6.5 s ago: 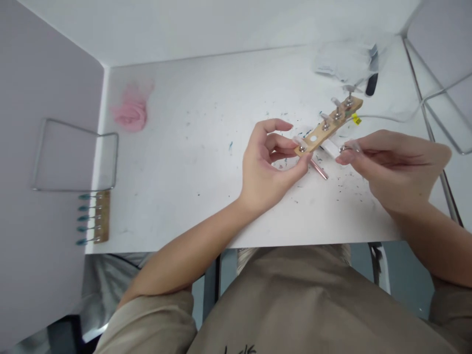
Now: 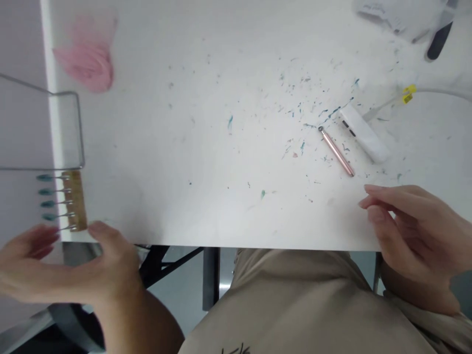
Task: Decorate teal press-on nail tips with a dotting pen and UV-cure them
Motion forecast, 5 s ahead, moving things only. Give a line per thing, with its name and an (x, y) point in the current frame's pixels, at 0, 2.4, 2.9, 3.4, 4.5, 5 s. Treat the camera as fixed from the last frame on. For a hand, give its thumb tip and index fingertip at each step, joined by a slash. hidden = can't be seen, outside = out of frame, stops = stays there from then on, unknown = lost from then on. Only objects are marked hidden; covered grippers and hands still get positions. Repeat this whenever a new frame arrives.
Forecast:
wooden stand with teal nail tips: (74, 200) (74, 200) (152, 146) (234, 146) (305, 150) (263, 128)
teal nail tip on metal peg: (46, 178) (46, 178) (127, 119) (255, 128) (351, 151) (380, 140)

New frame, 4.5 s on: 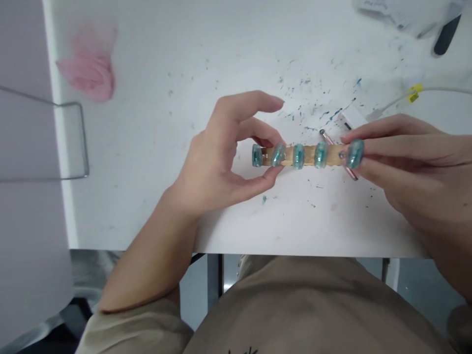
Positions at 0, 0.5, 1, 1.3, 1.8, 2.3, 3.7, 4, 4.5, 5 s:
rose-gold dotting pen: (337, 153) (337, 153) (337, 153) (337, 153) (337, 153) (333, 146) (336, 176) (332, 172) (326, 177) (330, 173)
wooden stand with teal nail tips: (306, 155) (263, 132) (272, 134) stops
teal nail tip on metal peg: (355, 153) (381, 139) (369, 143) (360, 164) (350, 166) (312, 148) stops
left hand: (273, 166)/(286, 113) (248, 152)/(247, 99) (275, 167)/(247, 87) (347, 205)/(339, 168) (369, 203)/(352, 175) (329, 161)/(310, 156) (334, 175)/(317, 155) (332, 180)/(316, 159) (330, 174)/(319, 156) (331, 171)/(315, 157)
right hand: (345, 155)/(344, 151) (360, 155)/(375, 136) (348, 153)/(360, 147) (343, 173)/(358, 174) (335, 175)/(345, 176) (339, 163)/(329, 149) (335, 186)/(325, 177) (334, 188)/(323, 175) (331, 190)/(322, 181) (331, 190)/(322, 176)

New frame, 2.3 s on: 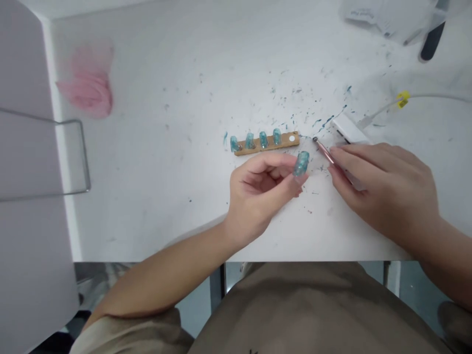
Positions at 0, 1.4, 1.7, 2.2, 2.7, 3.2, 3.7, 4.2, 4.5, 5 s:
rose-gold dotting pen: (327, 153) (328, 186) (325, 182) (319, 186) (323, 182) (315, 191) (322, 183) (316, 191) (323, 186) (328, 179)
left hand: (319, 176)/(301, 169) (325, 188)/(308, 168) (323, 192)/(307, 172) (321, 186)/(310, 169) (321, 184)/(306, 170) (321, 185)/(308, 170) (319, 177)/(305, 170) (323, 185)/(309, 169) (321, 180)/(310, 169) (323, 187)/(314, 177)
right hand: (333, 170)/(323, 156) (329, 195)/(318, 188) (327, 197)/(315, 185) (324, 198)/(315, 191) (324, 199)/(316, 186) (321, 198)/(315, 195) (325, 199)/(315, 186) (322, 200)/(315, 193) (325, 199)/(316, 188) (326, 194)/(319, 181)

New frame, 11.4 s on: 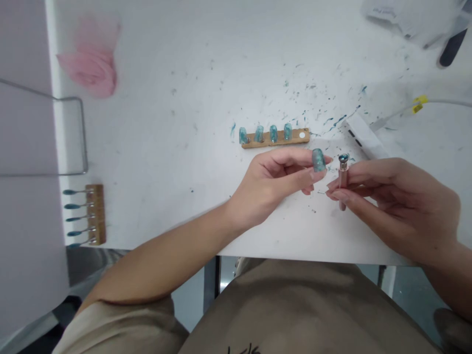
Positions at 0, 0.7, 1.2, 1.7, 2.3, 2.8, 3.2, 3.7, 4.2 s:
rose-gold dotting pen: (343, 180) (342, 183) (339, 185) (338, 184) (339, 184) (333, 191) (339, 184) (334, 188) (337, 189)
right hand: (335, 193)/(336, 182) (334, 197)/(334, 184) (334, 199)/(331, 189) (334, 199)/(332, 187) (335, 198)/(333, 187) (333, 201)/(332, 194) (337, 199)/(334, 186) (332, 199)/(331, 191) (334, 200)/(333, 191)

